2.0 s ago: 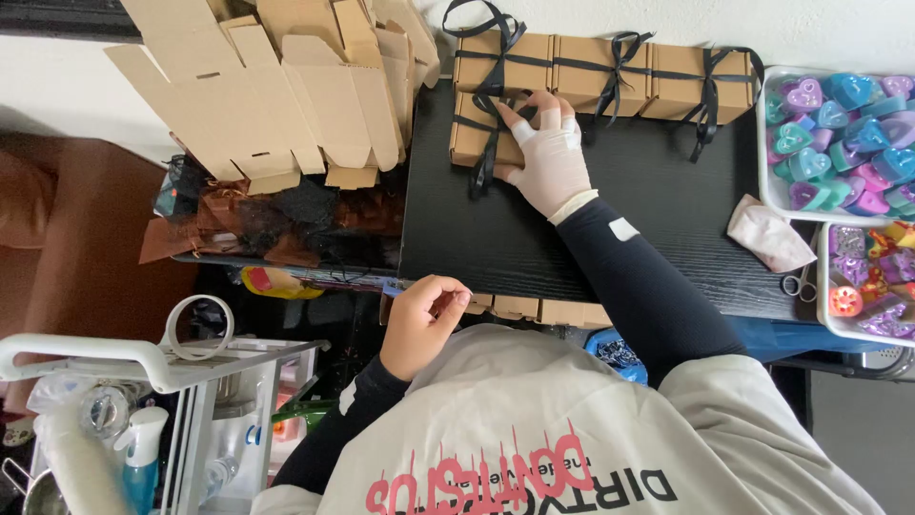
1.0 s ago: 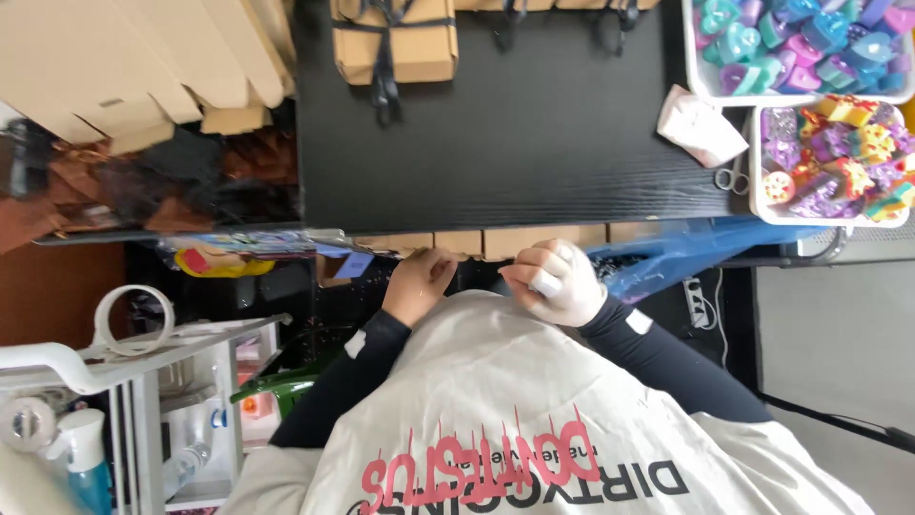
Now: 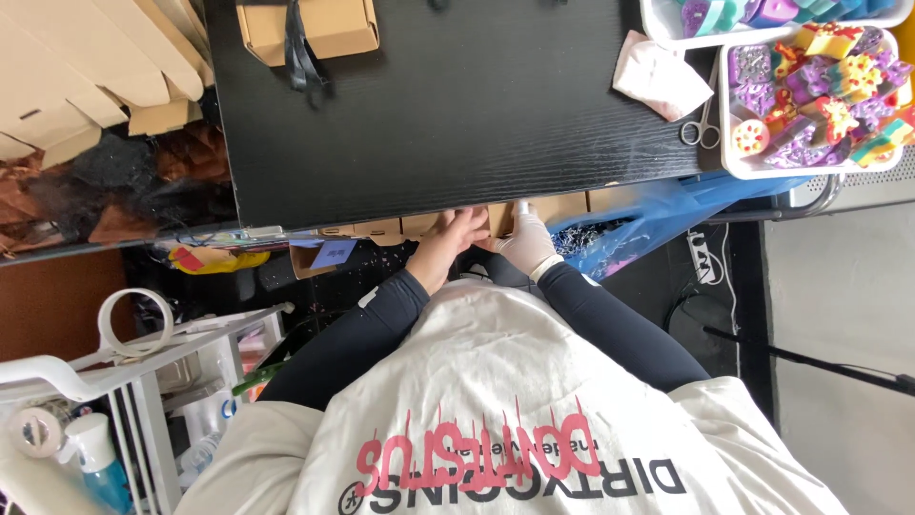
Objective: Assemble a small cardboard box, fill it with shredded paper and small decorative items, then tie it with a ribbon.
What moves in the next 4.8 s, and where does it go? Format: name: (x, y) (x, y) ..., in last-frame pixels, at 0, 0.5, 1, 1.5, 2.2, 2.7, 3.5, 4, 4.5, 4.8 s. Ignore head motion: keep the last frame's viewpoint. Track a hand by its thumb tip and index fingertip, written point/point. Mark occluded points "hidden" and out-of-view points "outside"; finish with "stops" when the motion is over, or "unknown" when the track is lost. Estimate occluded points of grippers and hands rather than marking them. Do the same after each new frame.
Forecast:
small cardboard box with hinged lid: (469, 223) (563, 260) (627, 177) (497, 107) (511, 85) stops
blue plastic bag of shredded paper: (608, 239) (608, 239) (608, 239) (609, 236) (604, 243) (616, 251) (612, 244) (626, 233) (638, 229) (631, 228)
bunch of shredded paper: hidden hidden hidden hidden hidden hidden (595, 242) (601, 239) (576, 248) (599, 236)
left hand: (465, 204)/(466, 198) (464, 275)/(476, 240) (484, 256)/(508, 211) (461, 104)/(438, 44) (559, 275)/(571, 269) (563, 257)/(567, 246) (546, 252)/(567, 242) (554, 261)/(556, 243) (559, 253)/(562, 242) (565, 252)/(551, 247)
right hand: (480, 242)/(514, 195) (582, 281)/(586, 185) (545, 247)/(538, 115) (585, 269)/(568, 231) (580, 288)/(578, 277) (587, 307)/(587, 284) (597, 261)/(605, 243) (624, 241)/(615, 224) (556, 275)/(573, 236) (607, 252)/(615, 229)

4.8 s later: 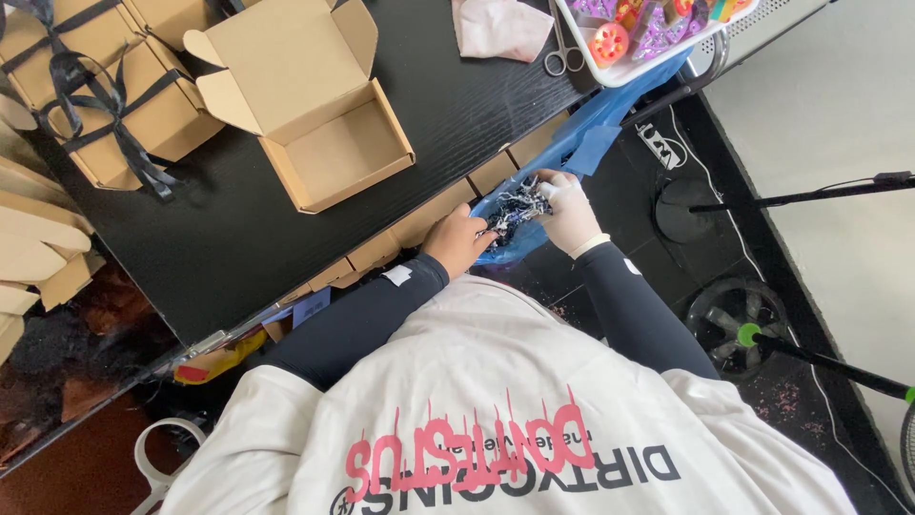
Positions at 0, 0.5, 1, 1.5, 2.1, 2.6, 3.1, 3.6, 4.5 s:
blue plastic bag of shredded paper: (543, 186) (550, 187) (553, 180) (547, 186) (546, 179) (538, 189) (531, 191) (539, 177) (527, 196)
bunch of shredded paper: (520, 206) (535, 195) (517, 213) (573, 190) (528, 228) (583, 203) (626, 186) (483, 222) (562, 193)
left hand: (495, 237)/(481, 237) (490, 242)/(484, 218) (504, 237)/(493, 212) (496, 240)/(495, 231) (492, 244)/(480, 225) (482, 227)/(474, 221) (475, 228)/(470, 211) (475, 236)/(472, 235) (479, 241)/(486, 221)
right hand: (537, 217)/(532, 193) (558, 204)/(557, 185) (520, 224)/(510, 193) (588, 178)/(582, 168) (527, 258)/(526, 208) (581, 212)/(571, 207) (652, 182)/(627, 183) (483, 237)/(480, 219) (562, 202)/(567, 167)

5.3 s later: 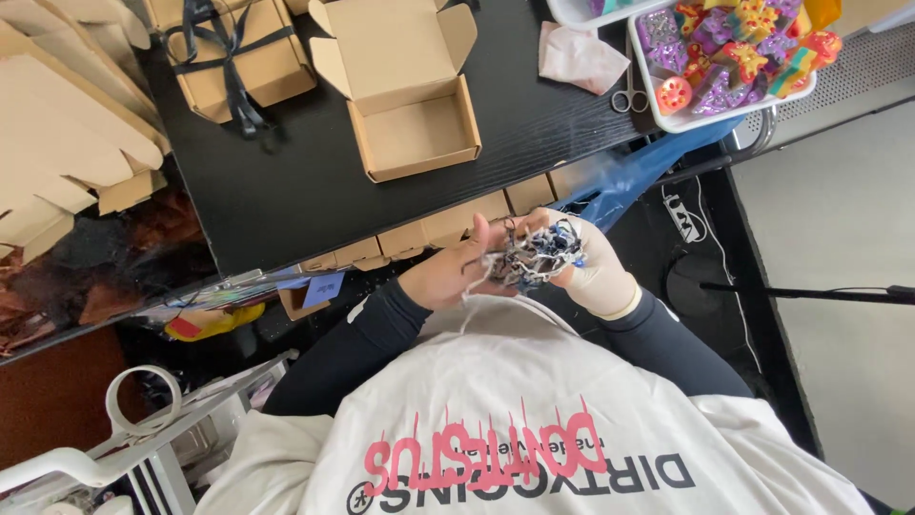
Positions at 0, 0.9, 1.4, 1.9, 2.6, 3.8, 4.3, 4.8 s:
bunch of shredded paper: (536, 253) (401, 274) (360, 199) (377, 174) (501, 146) hidden (380, 79) (373, 112)
left hand: (476, 214)/(540, 221) (433, 288)/(425, 232) (382, 202)/(415, 162) (342, 136)/(395, 104) (396, 166)/(432, 148) (387, 172)/(395, 102) (408, 79)/(384, 27) (380, 160)/(362, 129)
right hand: (558, 279)/(525, 253) (418, 303)/(397, 245) (379, 246)/(335, 215) (377, 274)/(366, 237) (505, 90)/(503, 70) (375, 236)/(346, 146) (442, 156)/(449, 90) (448, 163)/(448, 126)

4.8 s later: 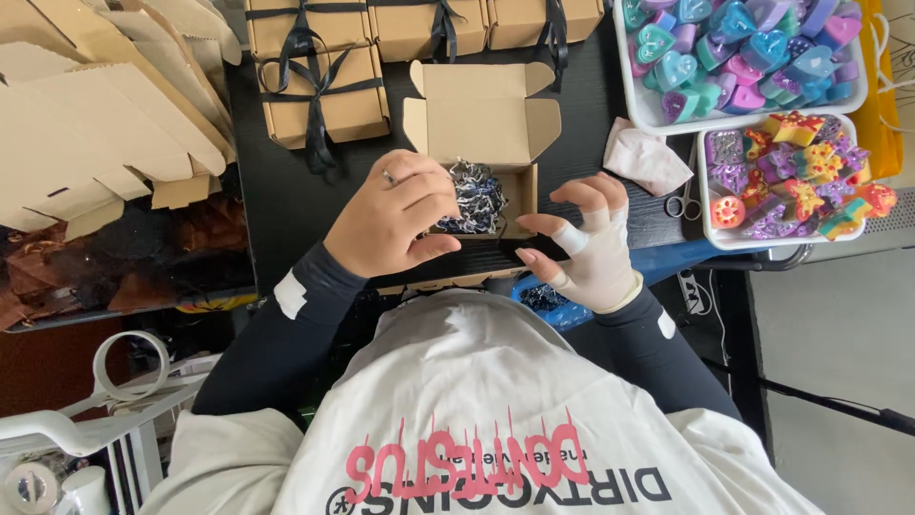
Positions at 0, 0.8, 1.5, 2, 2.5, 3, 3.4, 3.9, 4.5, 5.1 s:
small cardboard box with hinged lid: (480, 177) (477, 201) (482, 195) (480, 188) (492, 196) (494, 196) (491, 193) (492, 194) (499, 192) (474, 167)
bunch of shredded paper: (469, 199) (481, 220) (485, 217) (486, 209) (492, 218) (489, 217) (493, 214) (487, 215) (497, 214) (477, 189)
pale pink wiping cloth: (646, 157) (646, 157) (646, 157) (646, 157) (646, 157) (646, 157) (646, 157) (646, 157) (646, 157) (627, 162)
left hand: (466, 246)/(453, 210) (457, 282)/(454, 233) (467, 261)/(454, 227) (476, 259)/(447, 217) (465, 261)/(459, 247) (484, 245)/(458, 220) (484, 246)/(471, 199) (485, 246)/(452, 198) (485, 255)/(465, 241) (497, 243)/(480, 193)
right hand: (521, 250)/(530, 218) (503, 281)/(511, 225) (506, 282)/(518, 210) (514, 268)/(522, 206) (514, 295)/(534, 250) (496, 280)/(519, 242) (501, 263)/(511, 247) (506, 268)/(520, 253) (554, 228)/(565, 223) (616, 197)/(618, 188)

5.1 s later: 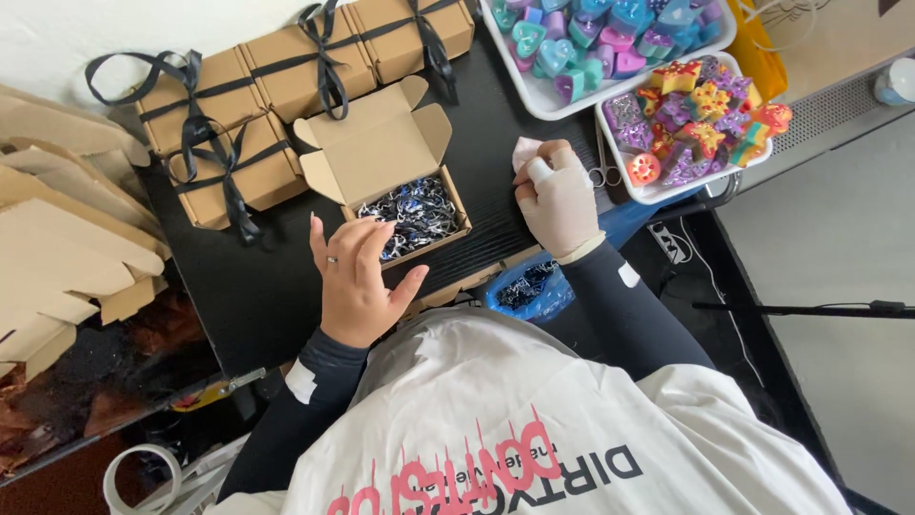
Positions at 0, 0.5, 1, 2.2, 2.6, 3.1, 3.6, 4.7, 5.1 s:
pale pink wiping cloth: (529, 153) hidden hidden (424, 313) (447, 272) (422, 264) (440, 298) (411, 329) (482, 264)
round pink and yellow soap: (643, 169) (647, 176) (647, 174) (430, 261) (435, 272) (422, 257) (421, 281) (437, 273) (431, 283)
left hand: (423, 263)/(387, 224) (419, 262)/(383, 225) (415, 260)/(381, 226) (422, 290)/(418, 232) (413, 296)/(430, 239) (393, 265)/(426, 224) (365, 292)/(435, 258) (435, 299)/(447, 254) (394, 312)/(440, 250)
right hand: (525, 188)/(524, 180) (670, 178)/(661, 158) (660, 187)/(659, 165) (431, 317)/(452, 311) (454, 257)/(474, 246) (428, 271)/(428, 258) (444, 328)/(417, 343) (440, 344)/(430, 356) (514, 264)/(520, 250)

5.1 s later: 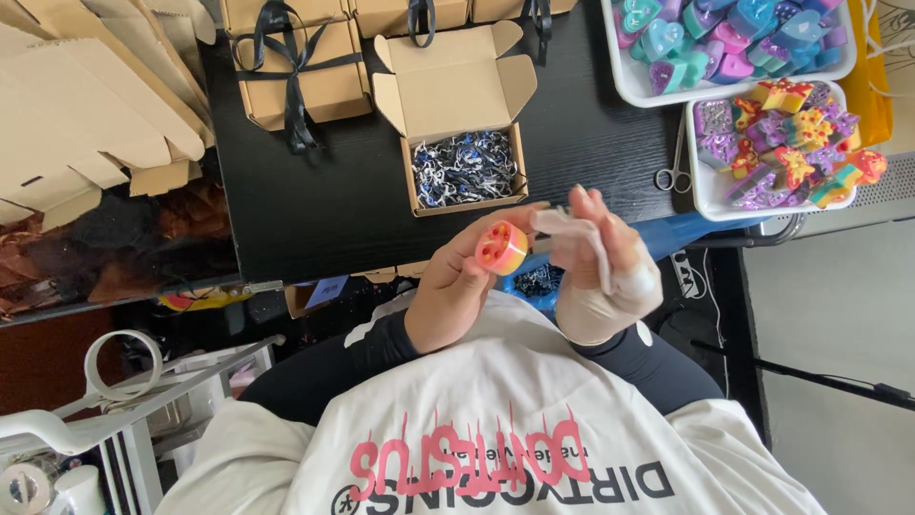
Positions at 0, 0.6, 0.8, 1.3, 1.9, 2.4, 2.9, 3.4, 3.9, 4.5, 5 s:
pale pink wiping cloth: (575, 240) (529, 227) (520, 258) (548, 274) hidden hidden hidden (580, 230) (537, 271) (540, 259) (560, 257)
round pink and yellow soap: (500, 248) (503, 253) (498, 258) (467, 267) (392, 211) (369, 202) stops
yellow rainbow-layered flower soap: (808, 130) (808, 130) (808, 130) (808, 130) (808, 130) (834, 127) (654, 210) (511, 249) (498, 242) (498, 266) (494, 270)
left hand: (473, 268)/(525, 215) (478, 262)/(511, 210) (486, 305)/(526, 230) (470, 306)/(481, 242) (419, 226)/(396, 188) (407, 217)/(367, 170) (439, 236)/(414, 196) (503, 273)/(518, 222) (509, 280)/(492, 221) (514, 305)/(489, 241) (504, 312)/(487, 244)
right hand: (591, 250)/(607, 237) (500, 267)/(521, 257) (505, 283)/(497, 287) (527, 296)/(535, 290) (827, 153)/(869, 168) (820, 145)/(860, 154) (702, 205)/(681, 195) (539, 265)/(535, 215) (498, 289)/(529, 277) (526, 280)/(528, 257) (532, 273)/(531, 262)

